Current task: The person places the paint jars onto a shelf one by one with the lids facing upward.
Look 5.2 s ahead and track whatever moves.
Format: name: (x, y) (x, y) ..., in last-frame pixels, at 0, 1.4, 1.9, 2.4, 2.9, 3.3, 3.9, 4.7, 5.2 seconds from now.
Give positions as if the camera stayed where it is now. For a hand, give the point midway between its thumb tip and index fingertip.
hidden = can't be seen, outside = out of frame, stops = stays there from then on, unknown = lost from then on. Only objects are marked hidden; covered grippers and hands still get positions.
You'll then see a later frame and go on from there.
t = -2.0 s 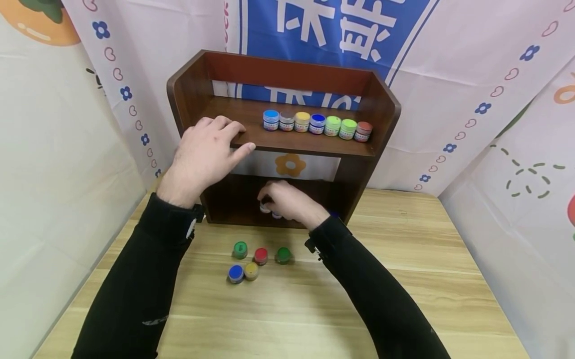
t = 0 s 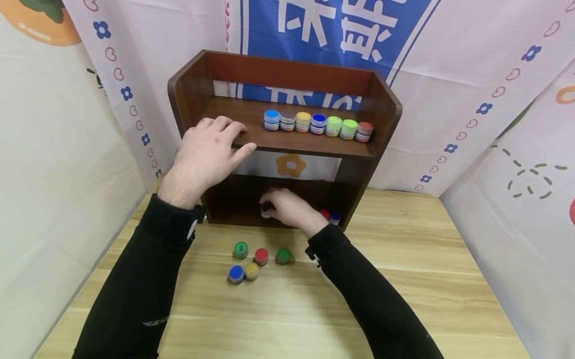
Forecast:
paint jar with red lid: (261, 257) (261, 257) (261, 257) (264, 251) (264, 243) (261, 234) (257, 217) (255, 201) (255, 203)
right hand: (256, 208) (249, 254) (250, 260) (250, 255) (249, 246) (247, 236) (244, 218) (244, 200) (244, 201)

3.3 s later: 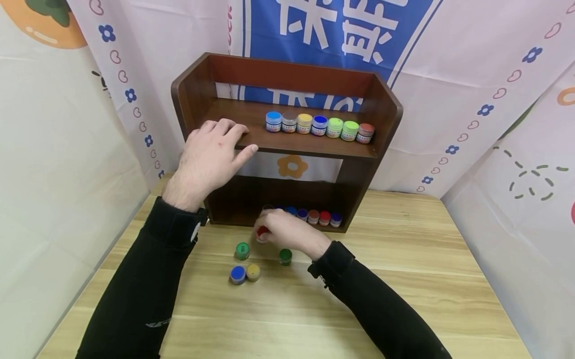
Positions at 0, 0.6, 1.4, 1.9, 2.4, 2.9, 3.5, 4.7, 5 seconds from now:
paint jar with red lid: (262, 234) (259, 217) (256, 202) (257, 204) (256, 207) stops
right hand: (249, 236) (246, 218) (246, 201) (246, 201) (245, 205) (245, 208) (244, 204) (289, 166) (308, 154)

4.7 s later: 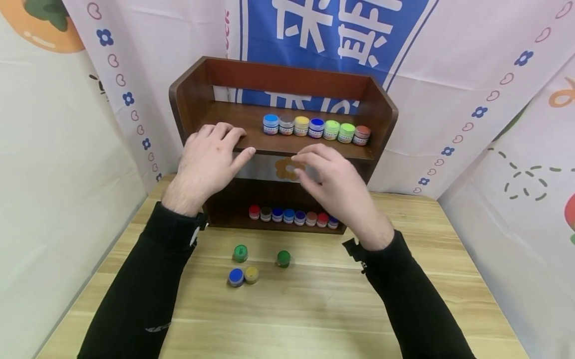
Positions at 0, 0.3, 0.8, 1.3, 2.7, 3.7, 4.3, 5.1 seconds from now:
paint jar with emerald green lid: (240, 253) (240, 253) (240, 253) (240, 253) (243, 249) (241, 236) (238, 210) (237, 161)
right hand: (286, 168) (305, 156) (315, 154) stops

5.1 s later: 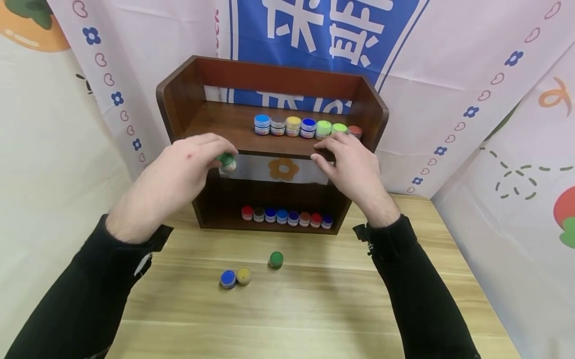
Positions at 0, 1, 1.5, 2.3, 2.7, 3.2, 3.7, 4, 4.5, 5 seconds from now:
paint jar with emerald green lid: (227, 163) (241, 124) stops
left hand: (219, 161) (234, 126) (235, 122) (239, 137) (248, 160) (260, 194) (267, 225) (270, 239) (272, 260) (269, 261)

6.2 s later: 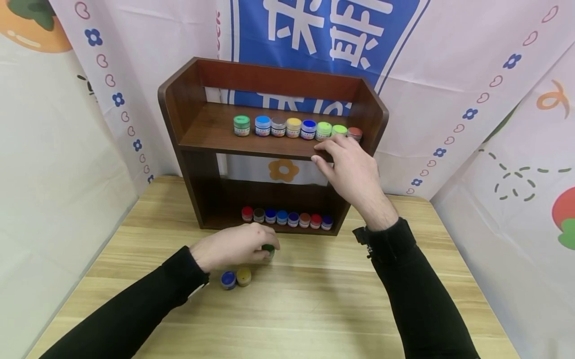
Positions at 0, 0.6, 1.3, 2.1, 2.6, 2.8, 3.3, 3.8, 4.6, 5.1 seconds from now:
paint jar with dark green lid: (268, 251) (258, 219) (243, 183) (224, 130) (223, 123) stops
left hand: (267, 253) (257, 223) (242, 184) (221, 128) (215, 120) (218, 121) (224, 122) (234, 141) (249, 191) (256, 235)

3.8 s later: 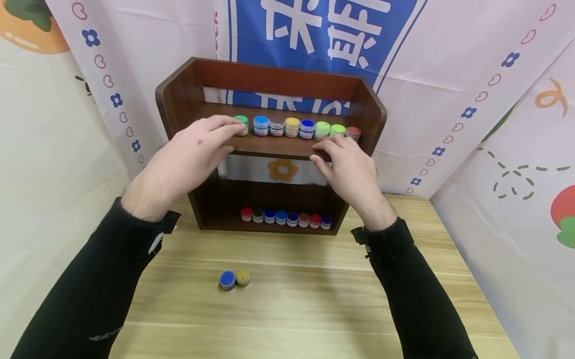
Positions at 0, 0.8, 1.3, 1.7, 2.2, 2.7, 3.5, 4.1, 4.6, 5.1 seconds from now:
paint jar with yellow lid: (243, 278) (243, 278) (243, 278) (243, 278) (245, 273) (246, 271) (239, 255) hidden hidden hidden
left hand: (232, 141) (247, 191) (255, 235) (251, 261) (243, 274) (243, 274) (234, 260) (241, 246) (238, 248) (230, 228)

